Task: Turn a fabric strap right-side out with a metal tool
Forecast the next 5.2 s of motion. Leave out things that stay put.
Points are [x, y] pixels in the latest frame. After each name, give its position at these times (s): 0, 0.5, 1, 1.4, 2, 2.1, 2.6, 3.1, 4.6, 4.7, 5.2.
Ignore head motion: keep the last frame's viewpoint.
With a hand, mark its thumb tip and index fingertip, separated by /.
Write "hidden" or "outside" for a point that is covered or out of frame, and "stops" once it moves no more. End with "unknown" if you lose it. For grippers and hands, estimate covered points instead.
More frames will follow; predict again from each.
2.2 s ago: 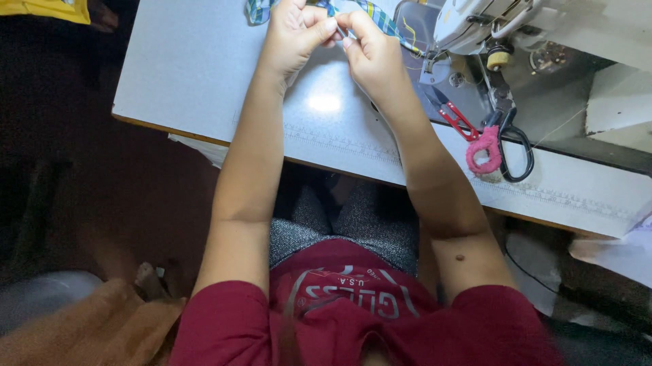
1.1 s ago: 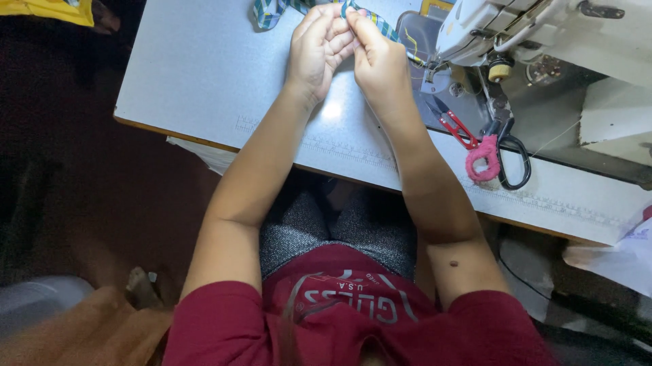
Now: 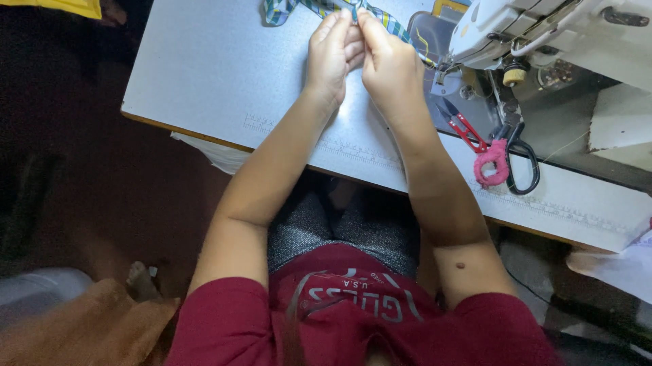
green plaid fabric strap: [295, 4] [282, 5] [290, 1] outside outside outside stops
right hand: [372, 51]/[358, 11] [368, 56]/[346, 28] [368, 46]/[360, 8] [366, 46]/[351, 3] [359, 31]/[348, 7] [359, 29]/[349, 9] [356, 35]/[348, 26] [356, 35]/[346, 3] [361, 45]/[345, 18] [362, 44]/[350, 12] [362, 36]/[352, 3]

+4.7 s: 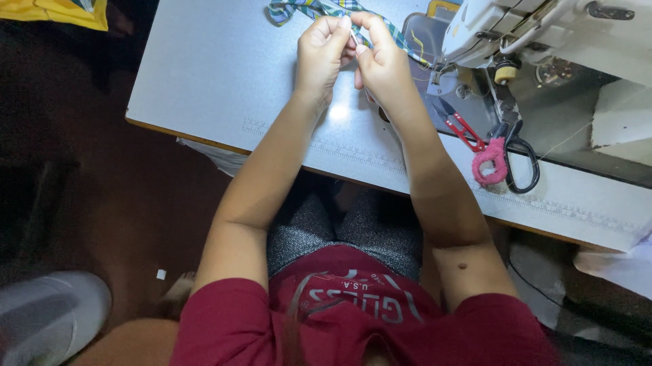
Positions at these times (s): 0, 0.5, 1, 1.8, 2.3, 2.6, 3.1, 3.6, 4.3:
green plaid fabric strap: [303, 6] [304, 5] [302, 1] [303, 3] [310, 4] [306, 5] [277, 6] [280, 5] outside
left hand: [348, 18]/[351, 34] [350, 21]/[353, 38] [345, 15]/[350, 36] [345, 20]/[337, 22] [350, 18]/[354, 29] [352, 23]/[341, 25] [332, 20]/[328, 14] [343, 26]/[339, 4] [354, 25]/outside
right hand: [362, 50]/[350, 19] [363, 42]/[353, 10] [360, 45]/[354, 9] [361, 51]/[357, 6] [361, 44]/[353, 2] [362, 44]/[357, 0] [358, 51]/[343, 26] [361, 52]/[346, 19] [362, 41]/[351, 10]

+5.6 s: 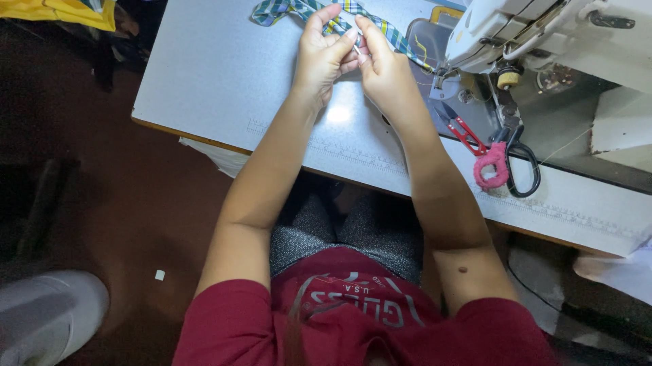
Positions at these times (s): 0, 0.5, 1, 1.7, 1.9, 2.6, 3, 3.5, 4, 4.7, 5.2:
green plaid fabric strap: [296, 6] [300, 3] [316, 9] [320, 12] [323, 15] [315, 8] [307, 4] [329, 23] [333, 23] [325, 31] [318, 24]
thin metal turning rod: [358, 50] hidden hidden hidden hidden [356, 42] [346, 45] [353, 56] [351, 59] stops
left hand: [355, 30]/[339, 7] [360, 35]/outside [356, 28]/[361, 40] [358, 26]/[360, 44] [362, 31]/[356, 53] [345, 22]/[357, 36] [323, 8]/[339, 8] [311, 1]/[325, 2] [320, 9]/[325, 10] [301, 6]/[321, 9] [297, 2]/[312, 2]
right hand: [363, 54]/[357, 17] [366, 48]/[354, 34] [365, 53]/[358, 24] [366, 55]/[359, 17] [362, 56]/[366, 6] [366, 56]/[356, 9] [359, 61]/[350, 12] [359, 60]/[354, 9] [362, 63]/[344, 27] [361, 74]/[338, 29] [360, 67]/[339, 35]

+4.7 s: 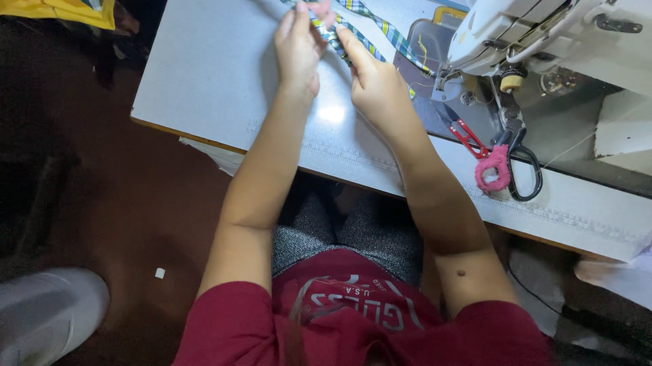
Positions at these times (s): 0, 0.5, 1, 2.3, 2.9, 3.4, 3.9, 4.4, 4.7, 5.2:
green plaid fabric strap: [326, 30] [318, 23] [323, 18] [302, 26] [356, 86] [366, 102] [366, 108] [371, 139] [369, 150] [379, 202]
thin metal turning rod: [349, 63] [348, 59] [356, 57] [336, 69] [375, 132] [381, 142] [379, 147] [373, 169] [368, 180] [371, 232]
left hand: [302, 5]/[322, 8] [298, 1]/[313, 1] outside [277, 0]/[295, 5] [341, 70]/[360, 74] [349, 76]/[372, 84] [358, 89]/[363, 64] [355, 103]/[373, 115] [369, 120]/[383, 125] [384, 175]/[394, 182]
right hand: [362, 73]/[339, 28] [360, 67]/[339, 34] [367, 65]/[344, 29] [343, 86]/[338, 31] [382, 150]/[375, 120] [388, 160]/[373, 153] [382, 166]/[375, 141] [374, 186]/[361, 181] [361, 201]/[354, 194] [393, 163]/[382, 169]

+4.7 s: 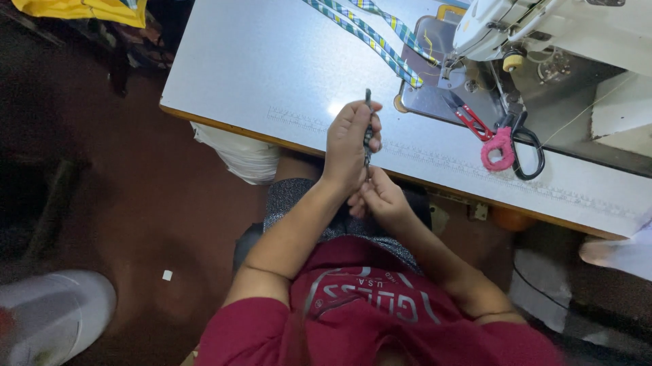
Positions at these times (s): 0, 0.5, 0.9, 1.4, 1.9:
green plaid fabric strap: [368, 134] [378, 186] [375, 183] [370, 194] [294, 131]
thin metal turning rod: [367, 165] [371, 214] [367, 218] [361, 225] [330, 168]
left hand: [367, 106]/[380, 111] [382, 160]/[392, 168] [364, 158]/[375, 160] [373, 165]/[379, 167] [268, 99]/[268, 97]
right hand: [361, 186]/[354, 181] [390, 148]/[380, 155] [381, 149]/[374, 160] [383, 148]/[380, 137] [354, 202]/[342, 200]

